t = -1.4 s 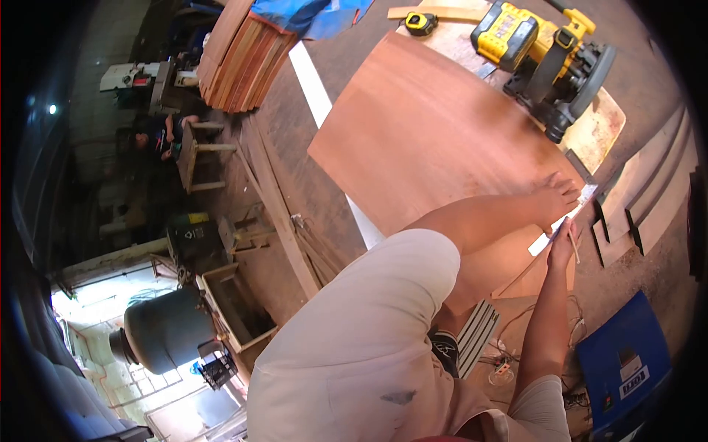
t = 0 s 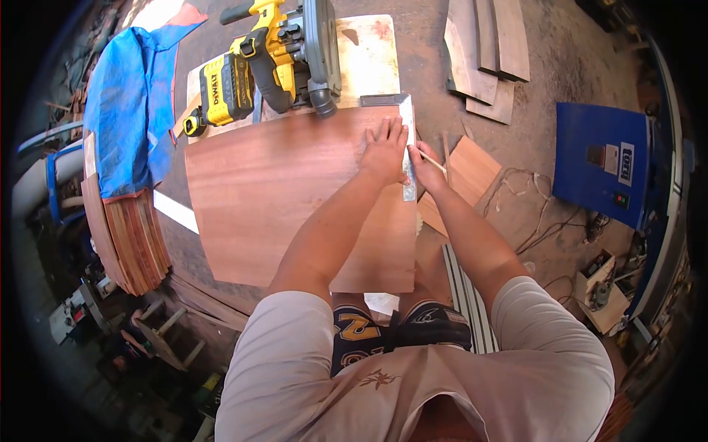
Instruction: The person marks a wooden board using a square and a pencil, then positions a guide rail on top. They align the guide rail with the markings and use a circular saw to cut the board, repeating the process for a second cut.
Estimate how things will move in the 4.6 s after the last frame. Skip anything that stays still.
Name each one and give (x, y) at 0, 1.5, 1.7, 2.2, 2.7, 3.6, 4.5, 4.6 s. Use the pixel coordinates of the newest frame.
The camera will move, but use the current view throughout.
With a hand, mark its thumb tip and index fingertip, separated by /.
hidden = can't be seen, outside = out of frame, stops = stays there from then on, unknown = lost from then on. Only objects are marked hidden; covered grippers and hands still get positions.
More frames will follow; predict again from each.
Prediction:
pencil: (431, 161) (444, 155) (441, 158) (442, 158) (430, 164) hidden (439, 133) (438, 129)
left hand: (404, 182)/(404, 127) (400, 150)/(401, 105) (400, 154)/(401, 108) (399, 151)/(396, 114) (402, 157)/(401, 110) (397, 171)/(404, 118) (404, 177)/(405, 125) (404, 178)/(405, 125)
right hand: (409, 146)/(408, 148) (416, 145)/(412, 144) (413, 144)/(409, 144) (415, 144)/(410, 146) (408, 147)/(408, 147) (408, 144)/(404, 144) (418, 115)/(418, 113) (417, 115)/(418, 111)

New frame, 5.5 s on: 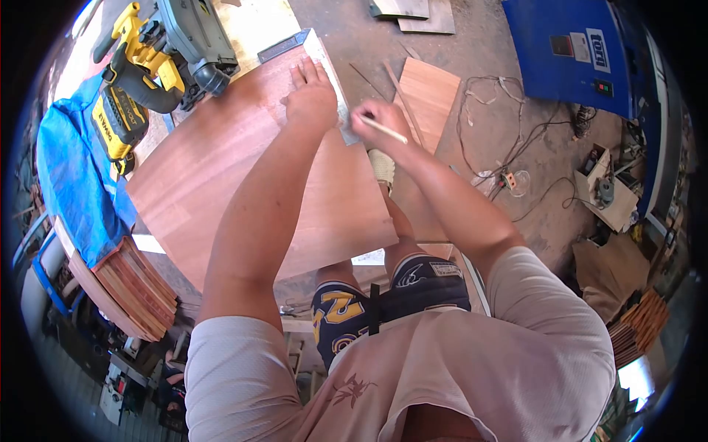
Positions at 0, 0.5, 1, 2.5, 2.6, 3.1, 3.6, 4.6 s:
metal try square: (330, 75) (332, 76) (351, 117) (329, 76) (331, 75) (332, 74) (332, 73) (331, 26)
pencil: (384, 129) (388, 150) (396, 142) (347, 43) (346, 42) (390, 140) (377, 96) (400, 93)
left hand: (335, 121)/(314, 62) (337, 119)/(316, 62) (326, 120)/(309, 74) (332, 116)/(312, 62) (332, 118)/(313, 63) (332, 116)/(316, 65) (331, 114)/(314, 63) (256, 243)/(231, 228)
right hand: (352, 117)/(355, 114) (362, 141)/(365, 138) (355, 145)/(356, 144) (319, 43)/(323, 41) (319, 42)/(322, 40) (361, 139)/(364, 138) (347, 106)/(350, 106) (358, 75)/(359, 80)

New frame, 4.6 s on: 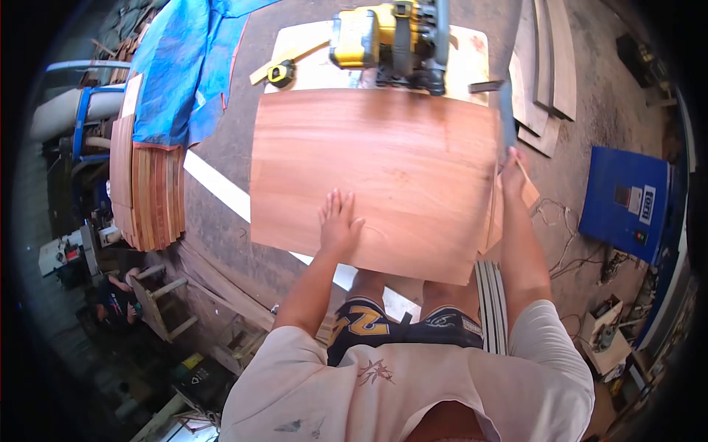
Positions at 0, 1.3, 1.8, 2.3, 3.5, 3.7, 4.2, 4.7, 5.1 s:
metal try square: (506, 108) (302, 129) stops
pencil: (524, 177) (334, 140) stops
aluminium guide rail: (491, 307) (491, 307) (502, 389) (499, 375) (156, 393) (180, 396) (450, 419) (473, 338) (454, 231)
left hand: (363, 220)/(352, 193) (302, 215)/(285, 178) (307, 258)/(301, 234) (316, 348)/(306, 323) (191, 363)/(198, 348) (189, 349)/(211, 346) (417, 377)/(446, 353) (451, 261)/(466, 261) (423, 189)/(406, 195)
right hand: (512, 150)/(508, 153) (461, 243)/(461, 232) (519, 402)/(526, 402) (538, 397)/(548, 392) (200, 387)/(153, 399) (349, 364)/(387, 352) (453, 411)/(461, 407) (449, 383)/(452, 382) (441, 333)/(439, 340)

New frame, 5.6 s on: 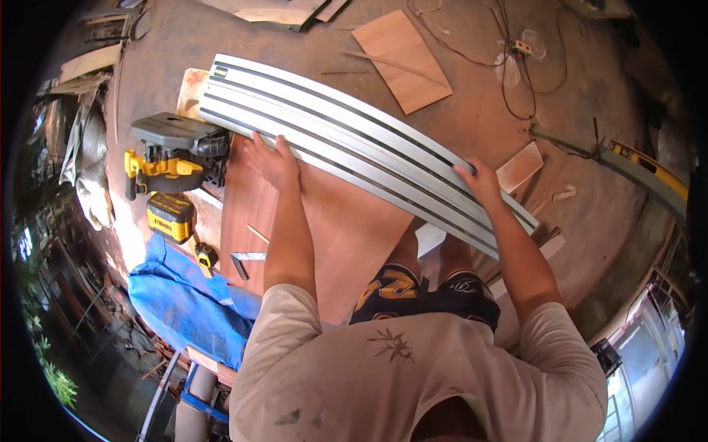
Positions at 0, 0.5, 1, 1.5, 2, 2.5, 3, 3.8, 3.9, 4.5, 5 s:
aluminium guide rail: (365, 144) (377, 150) (415, 117) (539, 128) (422, 243) (389, 172) (372, 160) (359, 151) (357, 148) (344, 147) (343, 145)
left hand: (281, 136)/(254, 133) (281, 136)/(255, 131) (407, 168)/(387, 151) (527, 114)/(493, 103) (457, 229)/(444, 212) (385, 132)/(377, 114) (247, 119)/(225, 111) (245, 123)/(224, 125) (245, 124)/(226, 125) (255, 119)/(228, 121) (257, 118)/(230, 119)
right hand: (454, 168)/(463, 163) (443, 160)/(458, 162) (489, 144)/(497, 158) (580, 173)/(608, 144) (523, 234)/(535, 222) (482, 187)/(487, 193) (472, 179)/(480, 183) (449, 163)/(461, 171) (446, 162)/(457, 170) (441, 158)/(451, 162) (442, 159)/(449, 164)

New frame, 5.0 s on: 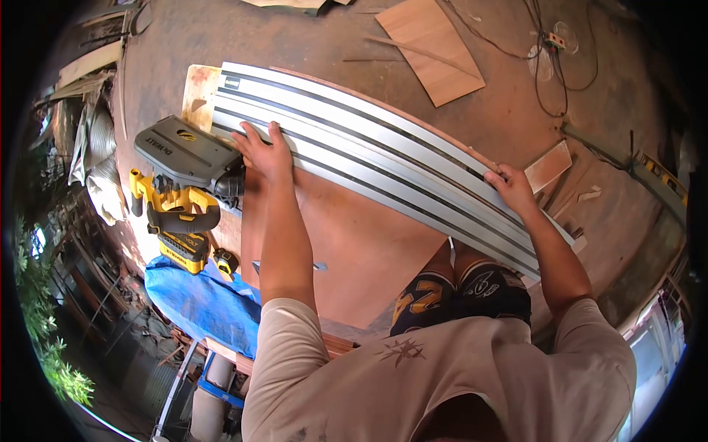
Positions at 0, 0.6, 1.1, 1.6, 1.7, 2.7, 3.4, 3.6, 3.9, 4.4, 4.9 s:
aluminium guide rail: (378, 157) (380, 154) (358, 148) (332, 134) (331, 134) (368, 148) (361, 149) stops
right hand: (485, 175)/(491, 179) (486, 175)/(496, 178) (440, 139)/(449, 107) (341, 106)/(330, 85) (342, 108)/(331, 87) (482, 167)/(484, 153) (491, 174)/(490, 153) (492, 175)/(490, 154) (493, 176)/(490, 154) (496, 177)/(494, 158) (496, 178)/(494, 158)

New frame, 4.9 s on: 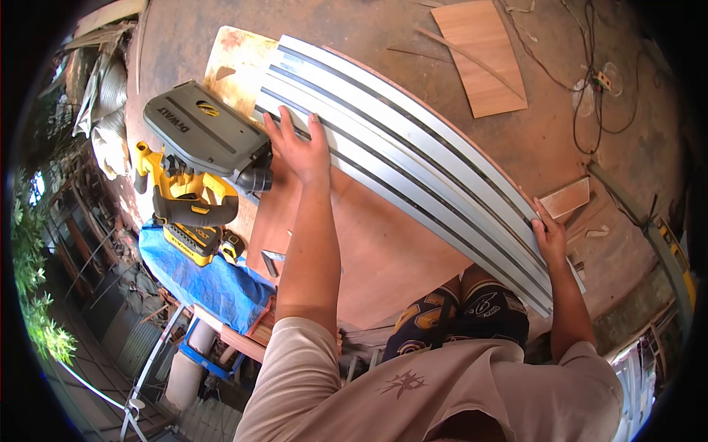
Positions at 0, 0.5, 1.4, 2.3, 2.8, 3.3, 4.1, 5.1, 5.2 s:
aluminium guide rail: (412, 161) (411, 162) (422, 165) (437, 173) (437, 172) (436, 170) (424, 165) (430, 165) (430, 165)
right hand: (534, 220)/(536, 200) (535, 221)/(537, 200) (535, 223)/(538, 202) (535, 221)/(536, 212) (535, 220)/(536, 213) (528, 214)/(537, 223) stops

